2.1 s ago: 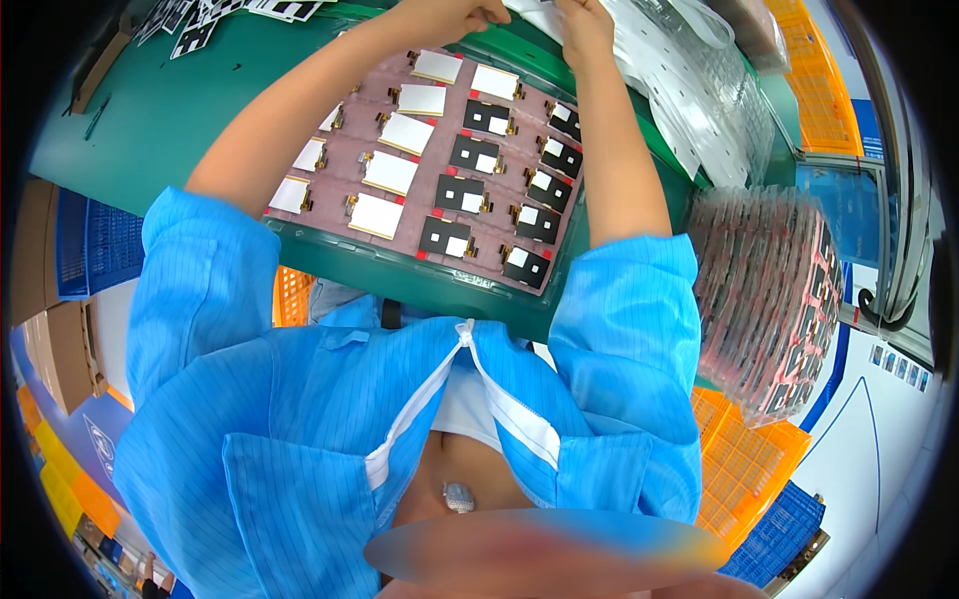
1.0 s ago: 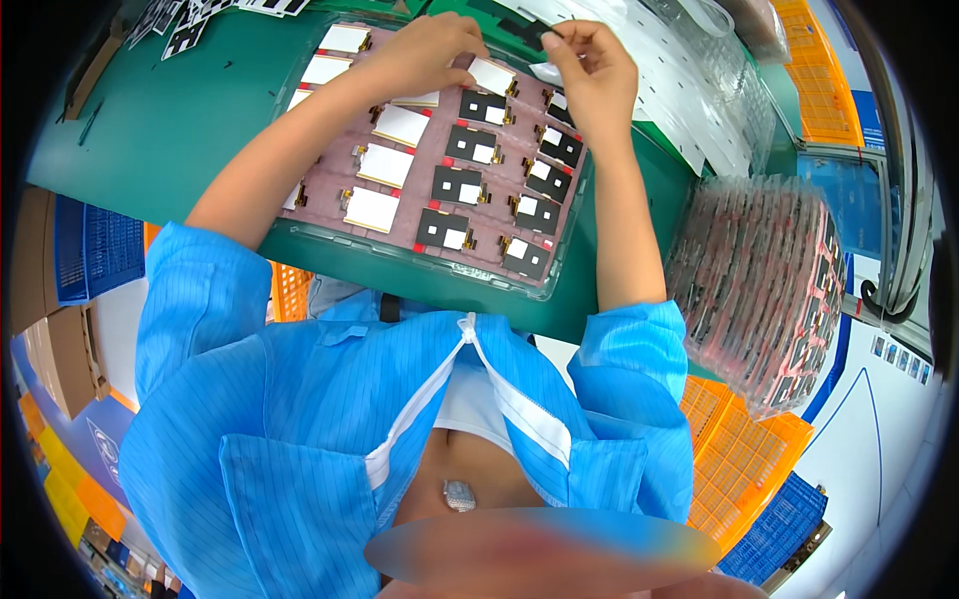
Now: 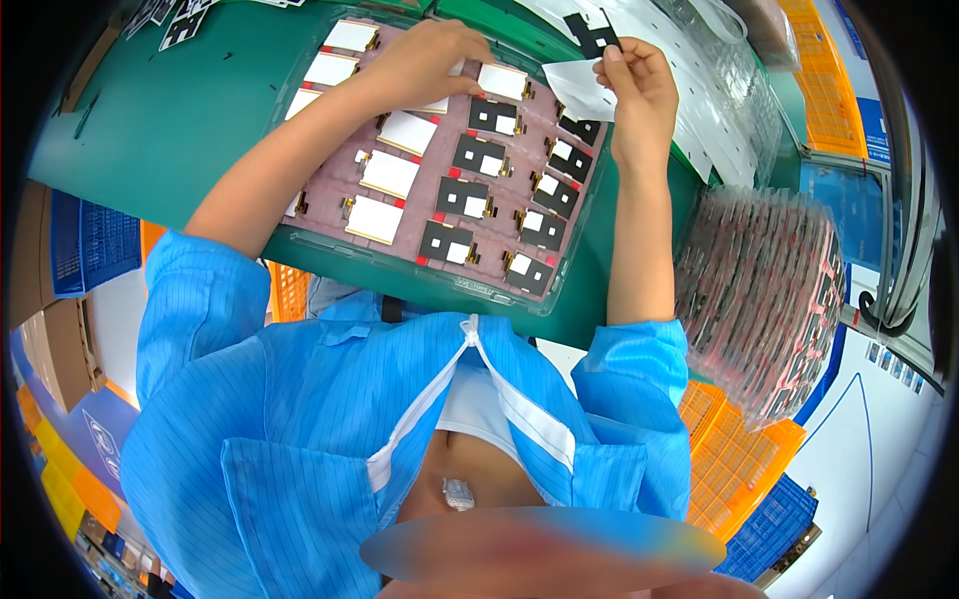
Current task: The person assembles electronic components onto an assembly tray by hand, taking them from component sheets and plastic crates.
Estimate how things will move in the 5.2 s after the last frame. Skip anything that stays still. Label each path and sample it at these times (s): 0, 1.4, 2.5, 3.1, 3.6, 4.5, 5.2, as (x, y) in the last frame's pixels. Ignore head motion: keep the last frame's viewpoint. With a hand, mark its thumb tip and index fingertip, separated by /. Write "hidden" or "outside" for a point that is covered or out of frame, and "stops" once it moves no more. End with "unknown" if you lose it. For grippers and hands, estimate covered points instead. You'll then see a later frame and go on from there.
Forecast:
black die-cut adhesive film: (590, 31) (544, 94) (567, 87) (517, 91) (507, 99) stops
left hand: (476, 87)/(487, 60) (481, 113)/(502, 81) (493, 117)/(517, 80) (475, 111)/(495, 80) stops
right hand: (604, 48)/(611, 43) (557, 100)/(561, 87) (586, 90)/(589, 75) (534, 90)/(537, 89) (520, 93)/(520, 94) stops

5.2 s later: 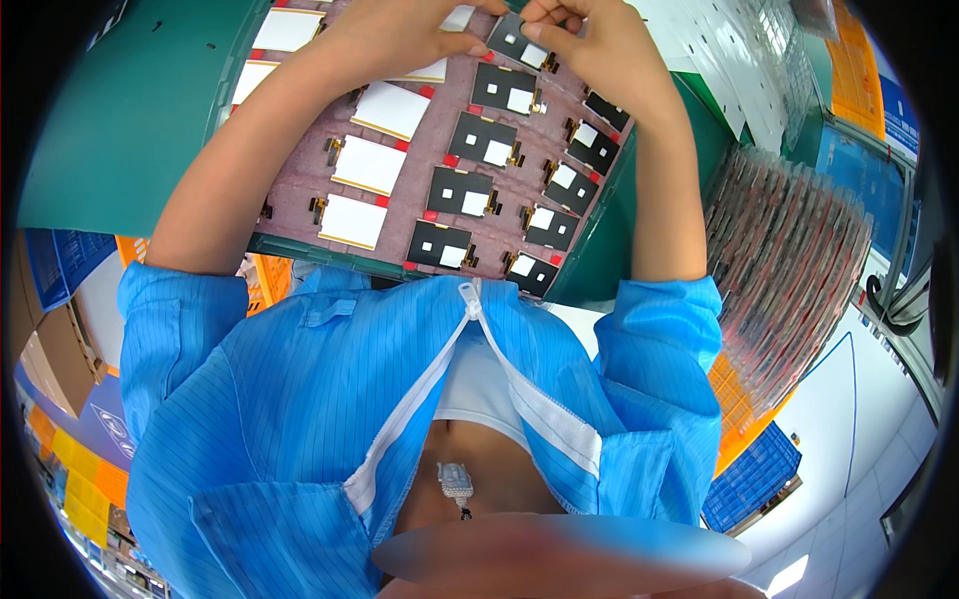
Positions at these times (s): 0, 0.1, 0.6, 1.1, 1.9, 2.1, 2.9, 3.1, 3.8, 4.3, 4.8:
black die-cut adhesive film: hidden hidden hidden outside outside outside (508, 159) (498, 181) (375, 225) (370, 221) (368, 221)
left hand: (469, 53)/(494, 18) (470, 53)/(495, 18) (467, 52)/(499, 16) (469, 21)/outside outside outside (327, 227)/(332, 180) (335, 215)/(337, 171) (332, 220)/(341, 176) (335, 242)/(335, 185) (338, 242)/(336, 183)
right hand: (529, 31)/(532, 26) (529, 28)/(534, 21) (526, 28)/(545, 20) outside outside outside (521, 167)/(522, 111) (507, 188)/(511, 155) (403, 218)/(398, 196) (397, 214)/(401, 196) (394, 215)/(400, 196)

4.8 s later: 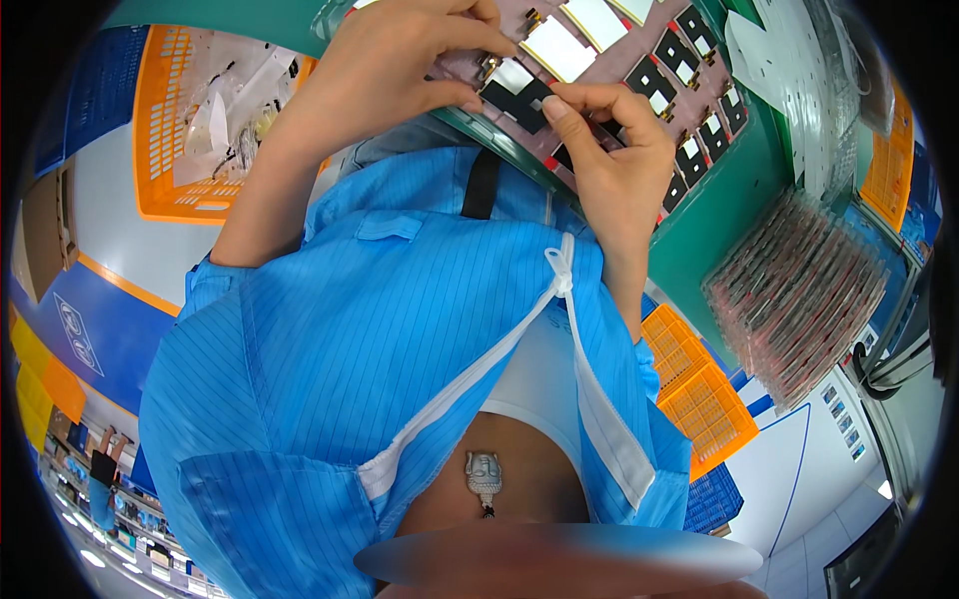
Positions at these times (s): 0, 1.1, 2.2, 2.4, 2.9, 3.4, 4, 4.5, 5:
black die-cut adhesive film: (518, 99) (514, 98) (510, 96) (544, 107) (529, 101) (518, 97) (517, 97) (516, 97) (509, 95)
left hand: (471, 106)/(512, 45) (487, 109)/(520, 54) (477, 107)/(527, 63) (464, 101)/(520, 52) (464, 108)/(511, 47) (485, 112)/(517, 54) stops
right hand: (547, 106)/(560, 91) (540, 105)/(552, 97) (541, 108)/(547, 104) (572, 119)/(581, 118) (557, 103)/(566, 83) (547, 97)/(557, 81) (542, 99)/(553, 86) (543, 101)/(554, 89) (533, 104)/(546, 91)

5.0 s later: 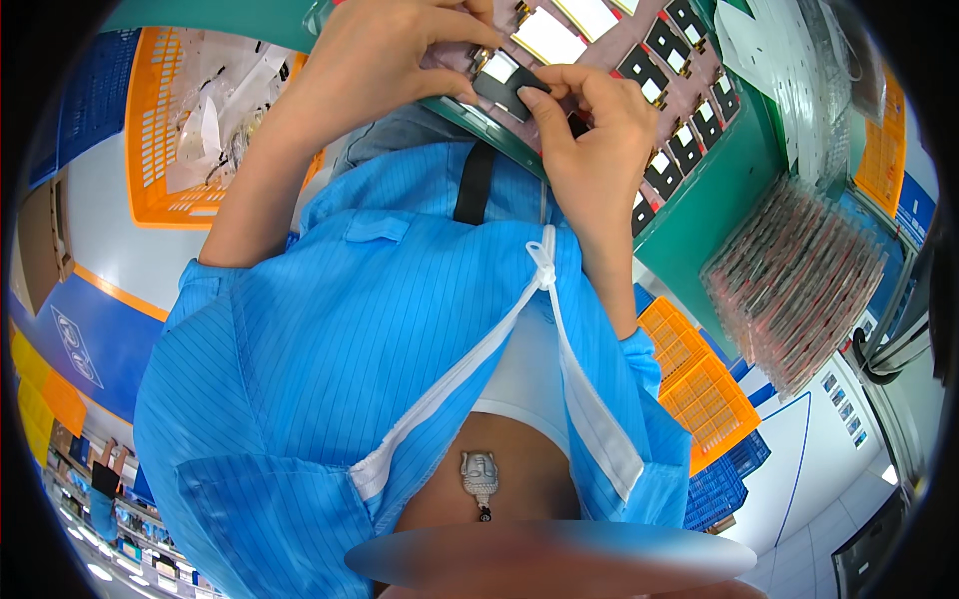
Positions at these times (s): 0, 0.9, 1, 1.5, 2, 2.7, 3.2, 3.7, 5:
left hand: (486, 101)/(519, 43) (456, 82)/(498, 37) (453, 81)/(494, 37) (460, 88)/(493, 44) (445, 85)/(490, 40) (364, 33)/outside (353, 45)/(374, 9) outside outside
right hand: (532, 95)/(545, 83) (526, 85)/(550, 79) (524, 86)/(547, 82) (532, 80)/(550, 80) (559, 83)/(571, 82) (514, 124)/(533, 83) (666, 32)/(671, 17) outside outside

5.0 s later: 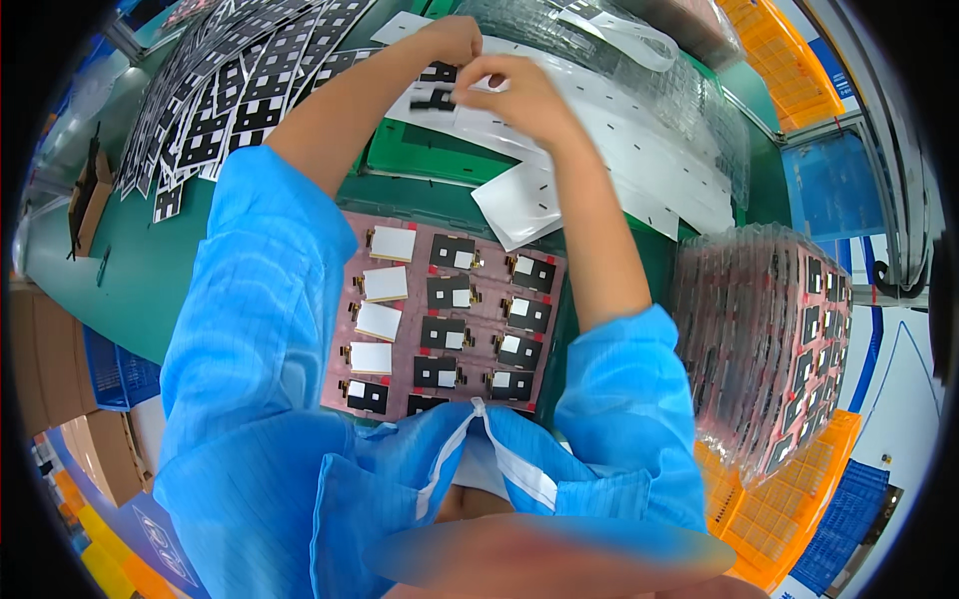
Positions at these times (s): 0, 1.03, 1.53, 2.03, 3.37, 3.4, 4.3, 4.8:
black die-cut adhesive film: (433, 99) (552, 118) (575, 120) (592, 133) hidden hidden (510, 222) (391, 346)
left hand: (476, 69)/(474, 62) (512, 167)/(521, 140) (521, 150)/(532, 144) (546, 155)/(557, 148) (454, 99)/(448, 93) (455, 97)/(449, 93) (342, 291)/(346, 277) (351, 351)/(360, 320)
right hand: (497, 85)/(497, 80) (573, 120)/(555, 119) (588, 123)/(567, 121) (601, 136)/(583, 131) (615, 127)/(614, 126) (616, 128)/(615, 126) (572, 200)/(569, 191) (418, 336)/(421, 321)

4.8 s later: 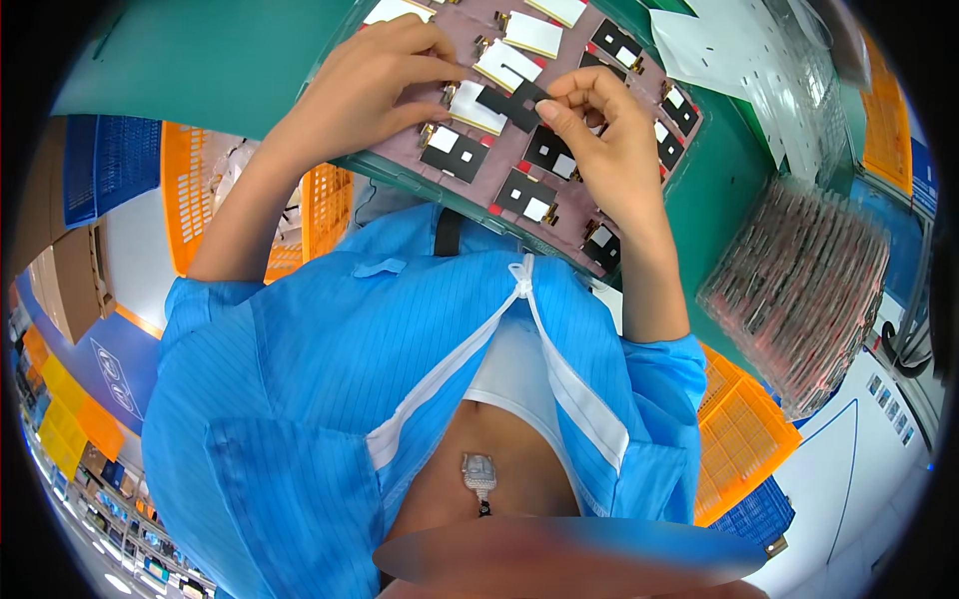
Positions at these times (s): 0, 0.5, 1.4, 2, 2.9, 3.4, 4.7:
black die-cut adhesive film: (514, 102) (488, 109) (484, 108) (482, 109) stops
left hand: (427, 109)/(461, 71) (454, 112)/(483, 68) (439, 122)/(472, 73) (438, 122)/(468, 73) (429, 115)/(466, 76) (441, 42)/(472, 21) outside
right hand: (540, 109)/(549, 94) (516, 110)/(520, 97) (512, 114)/(518, 100) (509, 114)/(515, 99) (501, 119)/(516, 110) outside outside

